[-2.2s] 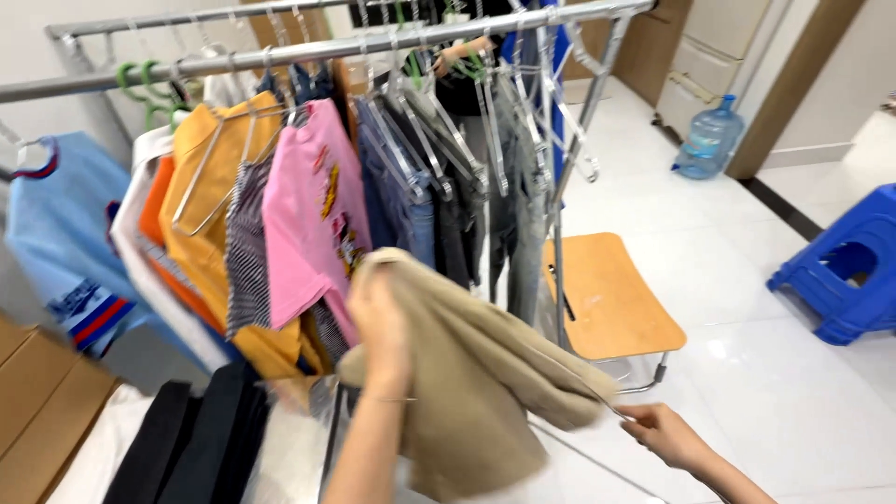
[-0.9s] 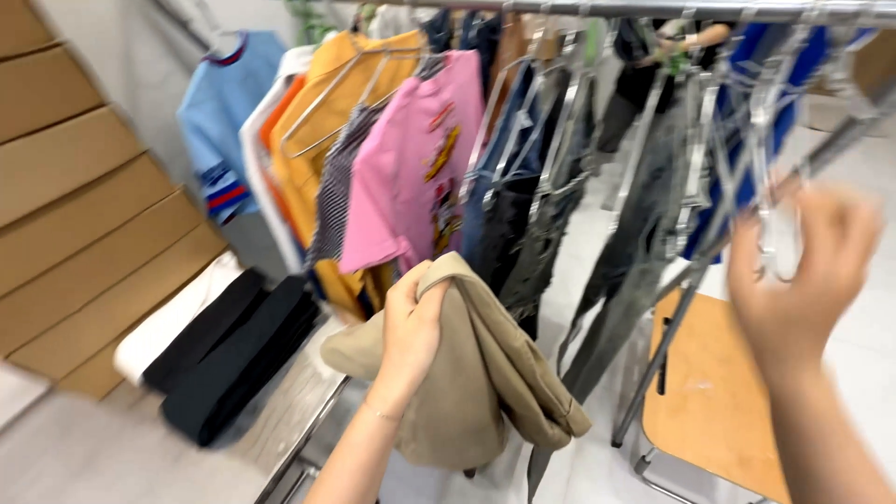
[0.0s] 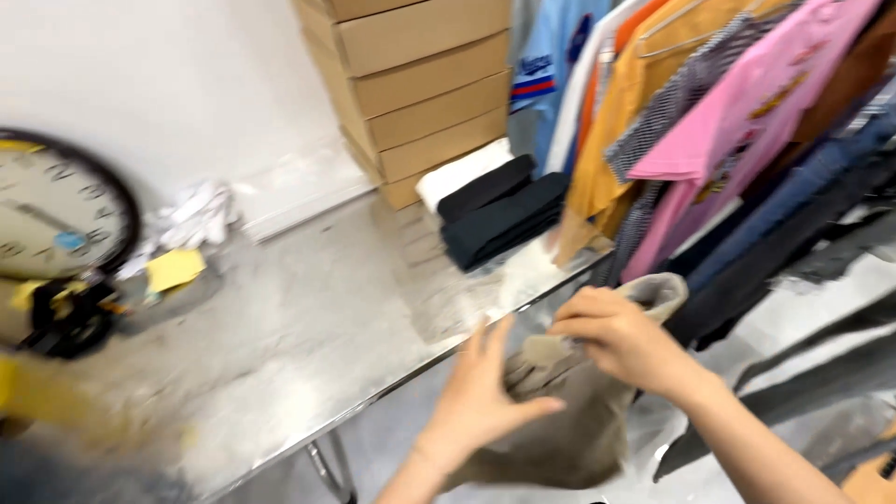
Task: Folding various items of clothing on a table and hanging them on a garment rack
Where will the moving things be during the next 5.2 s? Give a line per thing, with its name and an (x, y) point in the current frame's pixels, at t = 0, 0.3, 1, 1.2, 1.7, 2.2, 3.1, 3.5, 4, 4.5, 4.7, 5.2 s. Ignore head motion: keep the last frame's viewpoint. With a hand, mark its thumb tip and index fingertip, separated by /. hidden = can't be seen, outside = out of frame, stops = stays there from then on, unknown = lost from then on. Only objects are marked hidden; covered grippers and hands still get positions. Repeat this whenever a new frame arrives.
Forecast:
khaki shorts: (567, 406) (508, 408) (279, 293) (190, 277) (127, 307) (128, 373) (252, 340) (250, 336) (245, 329) (262, 344) (275, 349) (270, 337)
left hand: (557, 400)/(506, 319) (468, 344)/(453, 368) (143, 159)/(180, 161) outside outside outside (66, 449)/(36, 476) (68, 433)/(40, 459) (35, 445)/(38, 454) (44, 481)/(54, 489) (52, 486)/(47, 498) (91, 433)/(88, 441)
right hand: (588, 338)/(555, 339) (504, 330)/(497, 321) (398, 416)/(365, 474) (366, 384)/(317, 426) (401, 291)/(399, 302) (326, 302)/(348, 320) (408, 303)/(425, 313) (408, 302)/(415, 305) (406, 292)/(410, 292) (427, 326)/(437, 319) (441, 321)/(451, 304) (263, 366)/(265, 350)

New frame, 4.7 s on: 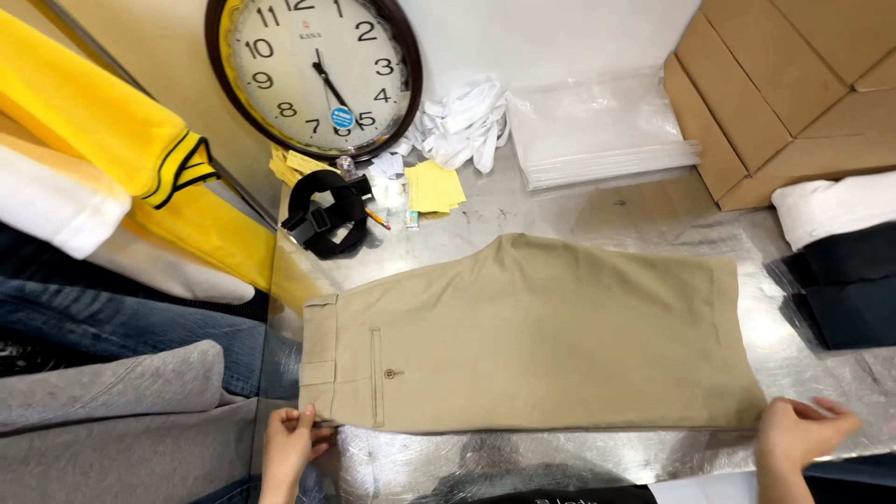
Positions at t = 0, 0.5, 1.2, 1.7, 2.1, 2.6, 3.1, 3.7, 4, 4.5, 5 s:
khaki shorts: (529, 339) (547, 338) (579, 338) (600, 340) (605, 334) (617, 331) (614, 324) (577, 343) (578, 344) (626, 356) (644, 377)
left hand: (308, 404)/(302, 414) (354, 373)/(341, 371) (428, 366)/(402, 359) (491, 383)/(464, 340) (543, 427)/(540, 367) (497, 325)/(529, 305) (491, 305)/(527, 294) (514, 304)/(488, 302) (524, 287)/(506, 283) (573, 321)/(587, 270) (577, 335)/(661, 330)
right hand: (782, 413)/(817, 403) (534, 368)/(534, 346) (455, 322)/(476, 311) (444, 313)/(468, 296) (524, 303)/(520, 322) (537, 317)/(543, 292) (502, 405)/(537, 342) (583, 433)/(593, 394) (535, 447)/(555, 374) (643, 395)/(629, 389) (674, 420)/(669, 413)

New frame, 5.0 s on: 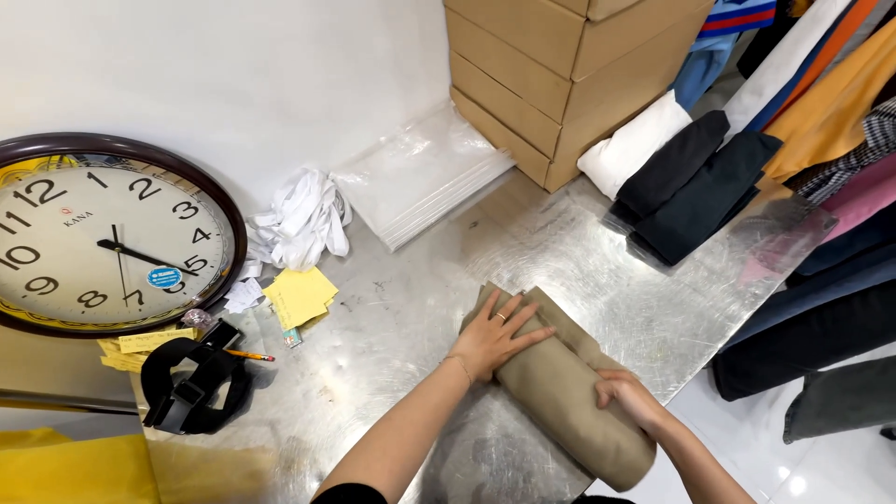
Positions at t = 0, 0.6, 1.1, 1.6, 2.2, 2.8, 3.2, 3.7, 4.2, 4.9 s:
khaki shorts: (560, 385) (549, 381) (558, 335) (598, 358) (768, 285) (740, 216) (744, 224) (738, 213) stops
left hand: (497, 368)/(555, 330) (510, 346)/(529, 334) (555, 346)/(542, 344) (633, 373)/(579, 332) (814, 276)/(755, 236) (751, 250)/(771, 222) (754, 271)/(770, 236) outside outside outside
right hand: (604, 403)/(598, 397) (581, 426)/(562, 363) (597, 354)/(578, 332) (615, 404)/(599, 379) (815, 257)/(780, 261) (794, 184)/(779, 210) (807, 260)/(792, 270) outside outside outside

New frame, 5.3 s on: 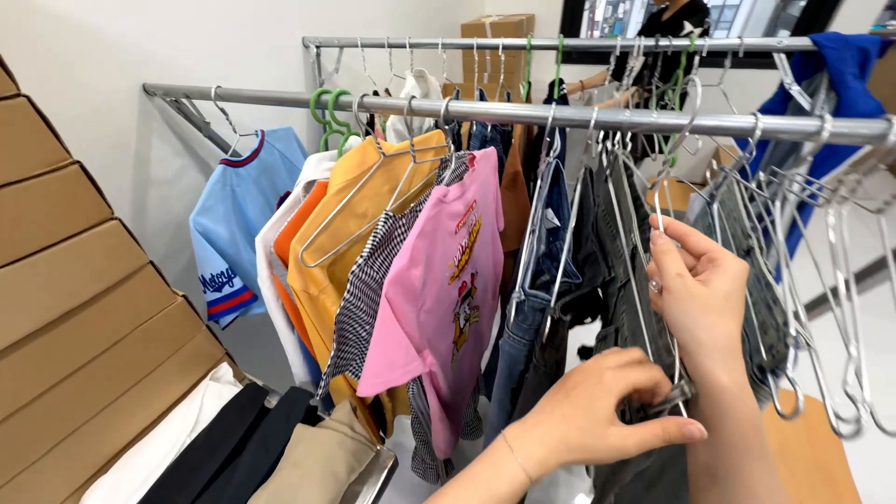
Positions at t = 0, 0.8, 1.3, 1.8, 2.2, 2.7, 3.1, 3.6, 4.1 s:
dark gray denim shorts: (633, 336) outside outside outside outside outside outside outside outside
silver wire hanger: (665, 273) outside (720, 298) hidden hidden hidden hidden hidden hidden
left hand: (697, 434)/(650, 417) outside outside outside outside unknown
right hand: (655, 234)/(647, 222) outside (734, 235)/(721, 223) (663, 277)/(685, 247) outside outside outside outside outside

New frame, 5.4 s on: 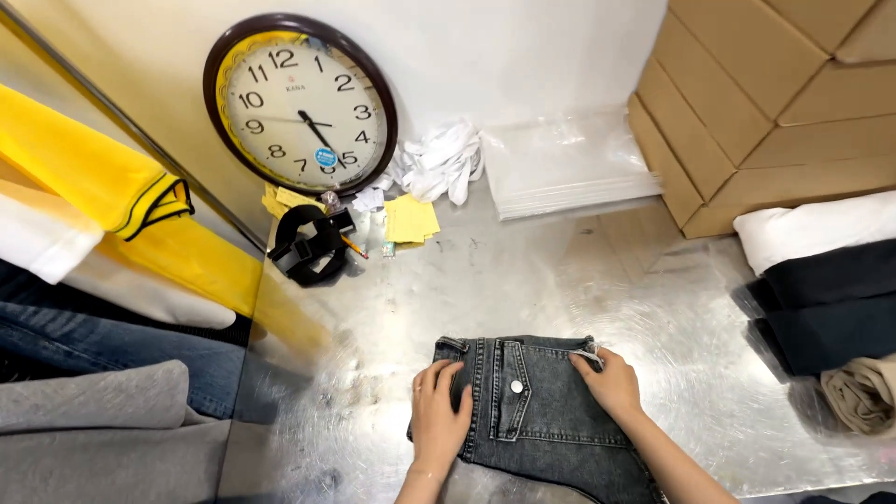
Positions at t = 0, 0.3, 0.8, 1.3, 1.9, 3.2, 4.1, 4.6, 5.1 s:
dark gray denim shorts: (539, 413) (549, 394) (567, 404) (561, 435) (545, 404) (541, 346) (699, 423) (874, 257) (854, 211)
left hand: (467, 388)/(460, 367) (484, 431)/(474, 408) outside/(549, 495) outside (531, 435)/(502, 435) (475, 354)/(478, 371) (721, 435)/(710, 412) (792, 265)/(766, 267) (747, 315)/(733, 310)
right hand: (572, 355)/(577, 358) (572, 334)/(578, 308) outside/(550, 485) outside (586, 489)/(552, 437) (554, 384)/(550, 313) (722, 431)/(698, 415) outside (890, 195)/(873, 207)

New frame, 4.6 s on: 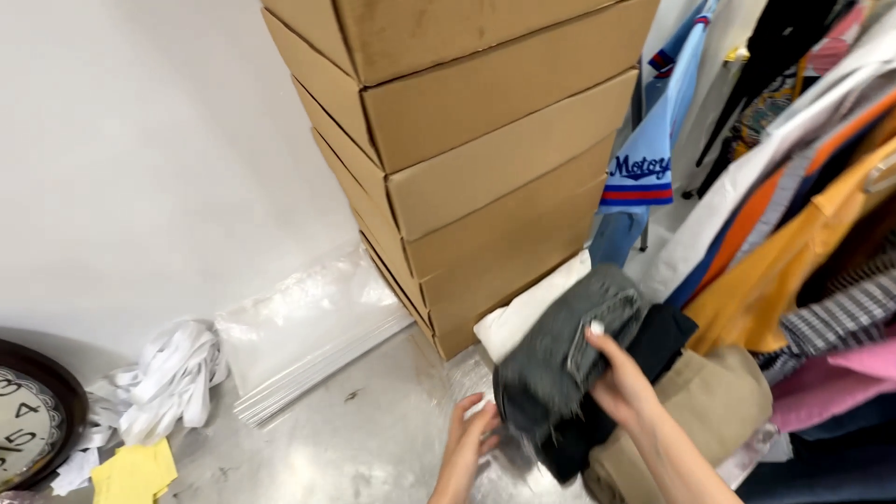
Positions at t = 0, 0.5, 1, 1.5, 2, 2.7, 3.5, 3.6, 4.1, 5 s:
dark gray denim shorts: (563, 350) (548, 296) stops
pink printed T-shirt: (840, 389) (840, 389) (840, 389) (840, 389) (840, 389) outside outside outside outside outside
left hand: (491, 406)/(486, 400) (501, 446)/(494, 439) (525, 478)/(527, 464) outside/(697, 493) outside outside unknown
right hand: (587, 336)/(576, 326) (560, 279)/(560, 285) (698, 470)/(678, 443) outside outside outside outside outside unknown

